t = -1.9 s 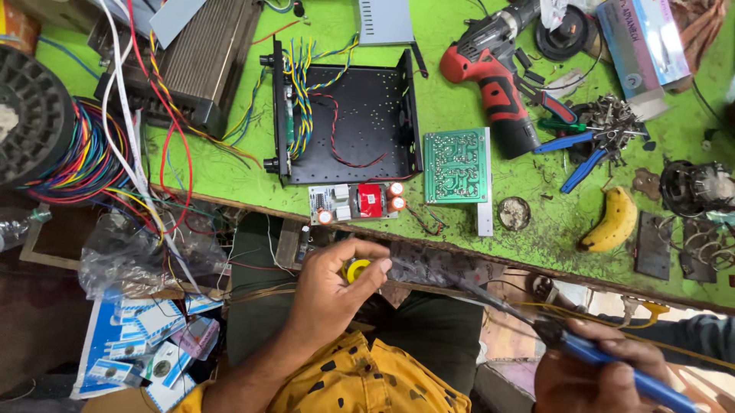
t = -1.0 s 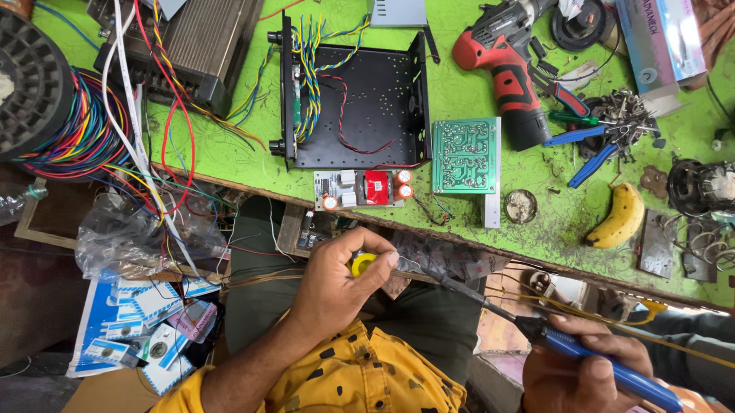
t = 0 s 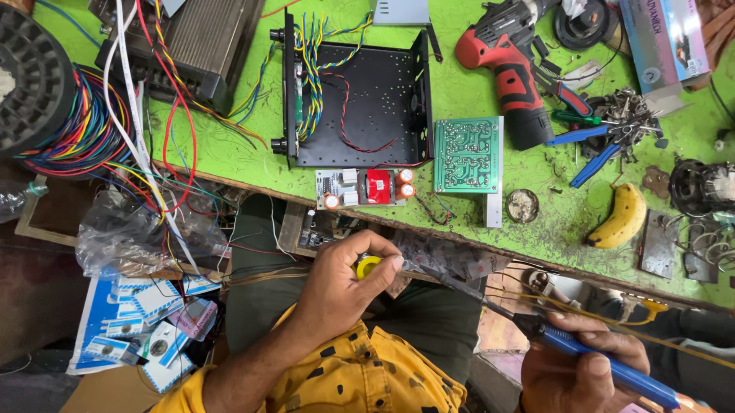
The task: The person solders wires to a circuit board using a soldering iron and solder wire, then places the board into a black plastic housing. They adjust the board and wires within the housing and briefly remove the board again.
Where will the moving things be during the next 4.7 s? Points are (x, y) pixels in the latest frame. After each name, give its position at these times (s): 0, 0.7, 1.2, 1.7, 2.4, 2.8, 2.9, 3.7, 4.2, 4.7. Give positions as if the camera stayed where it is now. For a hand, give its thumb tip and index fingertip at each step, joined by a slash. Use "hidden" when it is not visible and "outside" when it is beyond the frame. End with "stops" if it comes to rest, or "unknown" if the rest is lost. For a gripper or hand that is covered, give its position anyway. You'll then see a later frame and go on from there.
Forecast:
blue soldering iron: (557, 337) (575, 297) (560, 255) (616, 239) (546, 213) (544, 213) (544, 213) (582, 221) (606, 230) (617, 239)
yellow solder wire spool: (369, 268) (415, 157) (447, 78) stops
left hand: (399, 258)/(396, 254) (457, 91)/(470, 62) (469, 230)/(428, 202) (435, 220)/(425, 214) (445, 224)/(434, 214) (445, 222)/(434, 214) (444, 222)/(433, 214) (445, 221)/(432, 214) (449, 218)/(432, 211) (446, 236)/(428, 202)
right hand: (608, 362)/(594, 348) (554, 314)/(562, 313) (540, 259)/(547, 262) (661, 251)/(679, 248) (555, 214)/(578, 206) (555, 215)/(578, 208) (558, 214)/(580, 208) (603, 232)/(639, 230) (635, 249)/(665, 246) (649, 255)/(678, 256)

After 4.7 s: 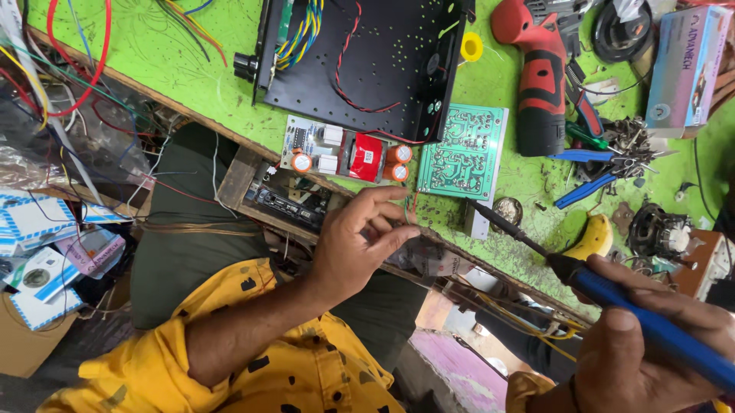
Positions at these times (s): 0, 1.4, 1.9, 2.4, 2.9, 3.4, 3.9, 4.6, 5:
blue soldering iron: (591, 283) (566, 315) (568, 311) (580, 299) (576, 286) (558, 278) (535, 275) (539, 248) (490, 205)
short red and black wire: (410, 211) (409, 210) (411, 201) (411, 198) (410, 195) (409, 192) (410, 193) stops
left hand: (412, 232)/(403, 190) (418, 239)/(410, 226) (404, 231)/(409, 215) (429, 227)/(406, 227) (430, 224)/(411, 224) (418, 211)/(402, 212) (418, 211)/(400, 214) (425, 244)/(422, 236) (424, 243)/(415, 238)
right hand: (623, 312)/(644, 316) (584, 337)/(610, 342) (588, 332)/(612, 340) (604, 324)/(622, 321) (599, 308)/(620, 312) (579, 294)/(610, 295) (547, 292)/(587, 292) (496, 278)/(506, 265) (453, 250)/(452, 232)

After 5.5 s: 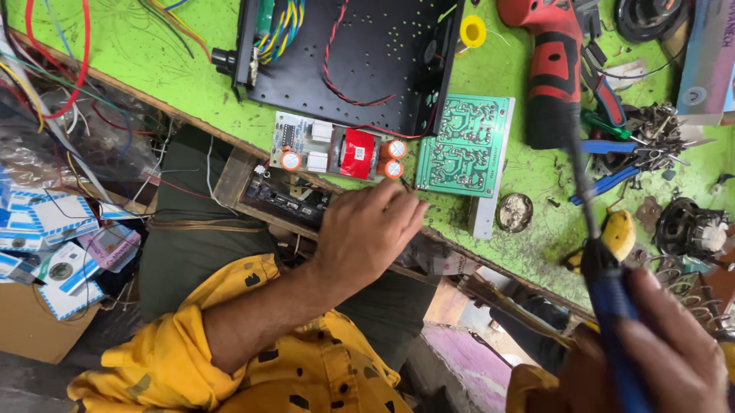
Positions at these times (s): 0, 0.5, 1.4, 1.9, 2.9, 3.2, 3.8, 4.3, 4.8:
blue soldering iron: (606, 289) (531, 278) (526, 276) (550, 290) (580, 310) (575, 308) (542, 307) (526, 298) (519, 288)
left hand: (424, 211)/(405, 211) (418, 208)/(399, 214) (418, 210)/(400, 212) (420, 208)/(398, 212) (409, 242)/(404, 224) (411, 231)/(408, 206) (418, 216)/(417, 202) stops
right hand: (607, 291)/(608, 243) (535, 290)/(565, 280) (523, 288)/(556, 276) (547, 304)/(584, 293) (584, 333)/(622, 324) (578, 328)/(618, 317) (541, 324)/(578, 316) (521, 307)/(551, 299) (517, 300)/(544, 289)

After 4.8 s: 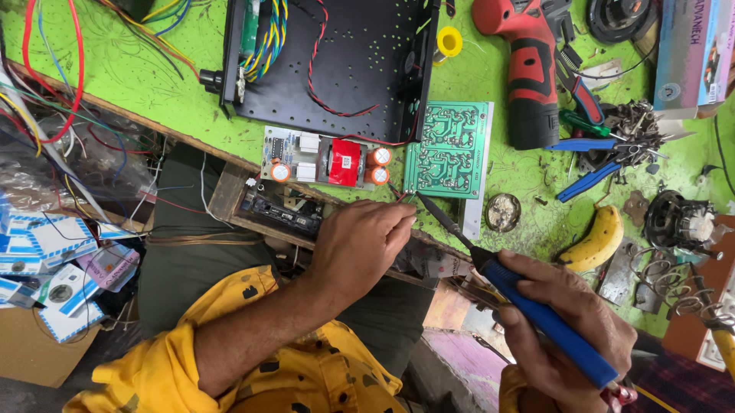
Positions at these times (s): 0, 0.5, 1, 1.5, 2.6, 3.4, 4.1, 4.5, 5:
blue soldering iron: (509, 285) (507, 283) (503, 282) (503, 283) (508, 280) (511, 285) (601, 176) (581, 129) (583, 126)
left hand: (411, 220)/(409, 211) (410, 219)/(408, 212) (410, 220)/(408, 214) (410, 219)/(409, 212) (411, 218)/(409, 214) (412, 218)/(407, 214) (410, 219)/(406, 213) (414, 214)/(403, 193) (410, 208)/(398, 205)
right hand: (507, 296)/(533, 284) (504, 291)/(529, 281) (499, 291)/(522, 280) (500, 295)/(524, 283) (503, 288)/(534, 275) (506, 295)/(537, 281) (629, 207)/(647, 200) (603, 137)/(610, 132) (605, 134)/(614, 128)

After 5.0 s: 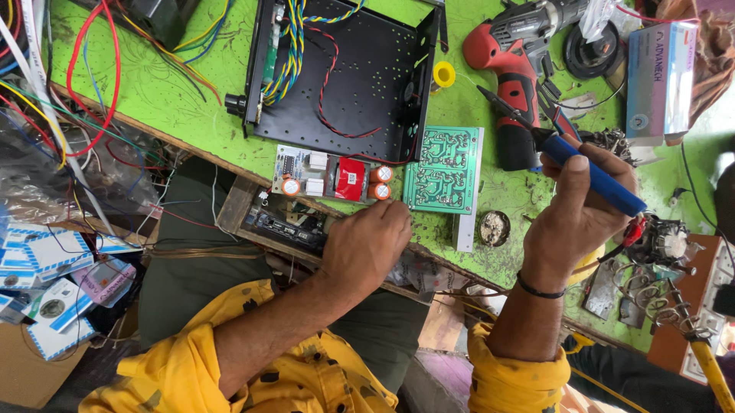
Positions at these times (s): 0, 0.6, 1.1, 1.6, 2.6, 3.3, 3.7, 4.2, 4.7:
blue soldering iron: (563, 151) (557, 147) (554, 145) (552, 141) (511, 272) (506, 270) (507, 270) (506, 270) (527, 284)
right hand: (581, 158)/(589, 153) (582, 155)/(590, 150) (580, 154)/(589, 148) (576, 150)/(587, 145) (516, 287)/(534, 275) (507, 280)/(524, 268) (510, 282)/(529, 269) (511, 282)/(528, 270) (538, 303)/(559, 288)

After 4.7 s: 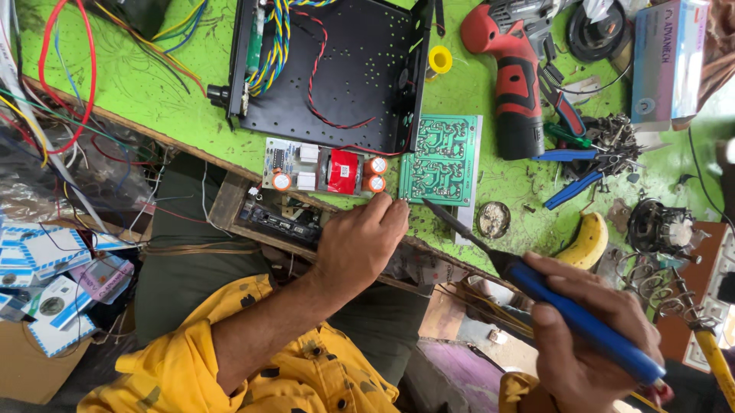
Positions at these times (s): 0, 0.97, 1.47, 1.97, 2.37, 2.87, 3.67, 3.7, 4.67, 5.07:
blue soldering iron: (534, 283) outside outside outside (720, 366) stops
green circuit board with metal bracket: (440, 161) (440, 161) (440, 161) (440, 161) (440, 161) (437, 161) (384, 34) (376, 33) (352, 29) (363, 26)
circuit board with red transformer: (325, 169) (325, 169) (325, 169) (325, 169) (325, 169) (318, 169) (278, 186) (277, 178) (308, 127) (312, 126)
left hand: (404, 220)/(400, 206) (352, 245)/(353, 219) unknown
right hand: (543, 296)/(565, 281) outside outside/(730, 348) outside (659, 340)/(646, 331) (429, 202)/(472, 176) (408, 105)/(425, 87) (399, 102)/(415, 84) (338, 101)/(347, 94) (360, 98)/(365, 91)

